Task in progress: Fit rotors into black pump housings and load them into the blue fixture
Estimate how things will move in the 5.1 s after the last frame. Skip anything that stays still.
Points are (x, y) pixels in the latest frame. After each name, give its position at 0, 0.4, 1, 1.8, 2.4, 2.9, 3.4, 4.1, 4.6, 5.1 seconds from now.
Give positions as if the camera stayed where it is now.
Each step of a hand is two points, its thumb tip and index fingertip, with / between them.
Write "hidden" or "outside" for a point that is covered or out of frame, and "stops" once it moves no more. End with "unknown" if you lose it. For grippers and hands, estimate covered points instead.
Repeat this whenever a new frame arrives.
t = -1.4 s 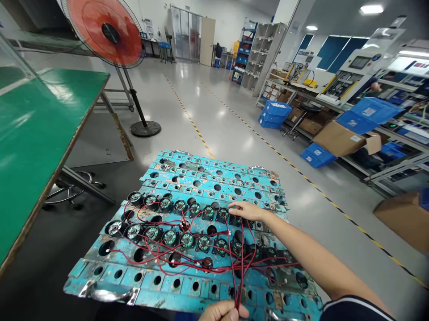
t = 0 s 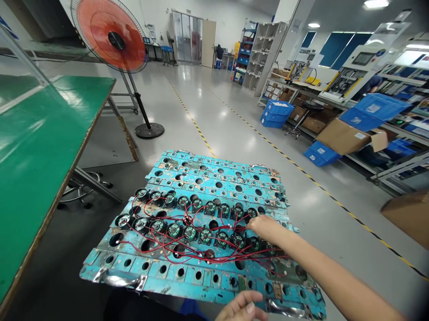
bunch of black pumps with red wires: hidden hidden hidden hidden hidden hidden hidden (257, 204) (274, 220) (274, 219)
right hand: (258, 228)/(252, 234) (258, 236)/(249, 239) outside unknown

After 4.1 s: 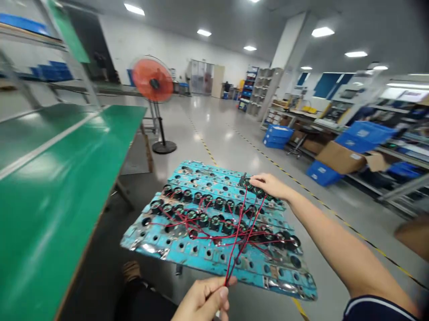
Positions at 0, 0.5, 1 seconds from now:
bunch of black pumps with red wires: (253, 186) (272, 212) (273, 213)
right hand: (248, 182)/(248, 186) (262, 209)/(271, 217) (266, 208)/(264, 213)

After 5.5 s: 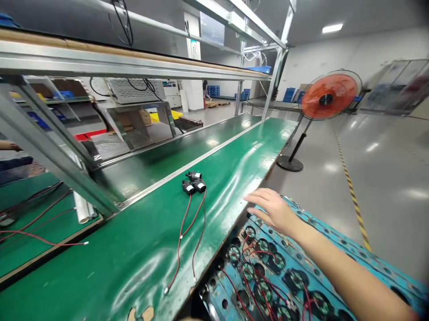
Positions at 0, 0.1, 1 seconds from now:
right hand: (254, 213)/(245, 200) (216, 181)/(211, 177) (196, 182)/(198, 170)

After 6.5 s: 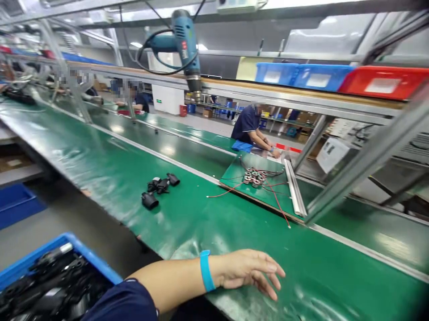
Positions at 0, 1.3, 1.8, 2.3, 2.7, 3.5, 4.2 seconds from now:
small cluster of black pump housings: (160, 189) (201, 204) (201, 199) stops
left hand: (278, 270)/(287, 278) (223, 196)/(224, 189) (89, 221)/(75, 218) outside outside outside outside

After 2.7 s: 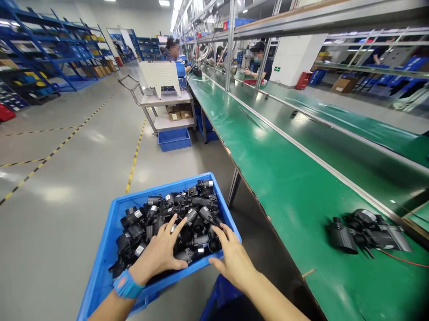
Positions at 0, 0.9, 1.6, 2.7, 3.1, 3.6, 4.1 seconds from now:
handful of black pump housings: (196, 232) (193, 232) (195, 234) (181, 225) (272, 219) (347, 249) (361, 247)
left hand: (182, 263)/(187, 218) (191, 263)/(193, 215) (192, 256)/(195, 220) (192, 246)/(184, 220) (304, 267)/(297, 222) (373, 284)/(374, 228) (184, 238)/(175, 205)
right hand: (215, 261)/(213, 227) (203, 260)/(200, 212) (203, 259)/(198, 223) (198, 245)/(188, 223) (307, 255)/(308, 230) (386, 277)/(400, 252) (213, 255)/(210, 219)

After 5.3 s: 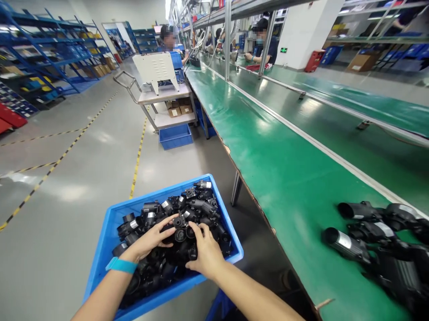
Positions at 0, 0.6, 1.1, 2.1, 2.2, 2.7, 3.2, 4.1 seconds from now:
handful of black pump housings: (182, 235) (183, 236) (179, 234) (383, 259) (402, 266) (376, 254) stops
left hand: (177, 225)/(181, 214) (177, 255)/(184, 216) (176, 254)/(177, 218) (425, 300)/(428, 251) outside unknown
right hand: (191, 270)/(190, 223) (185, 273)/(193, 219) (181, 269)/(189, 217) (416, 320)/outside outside unknown

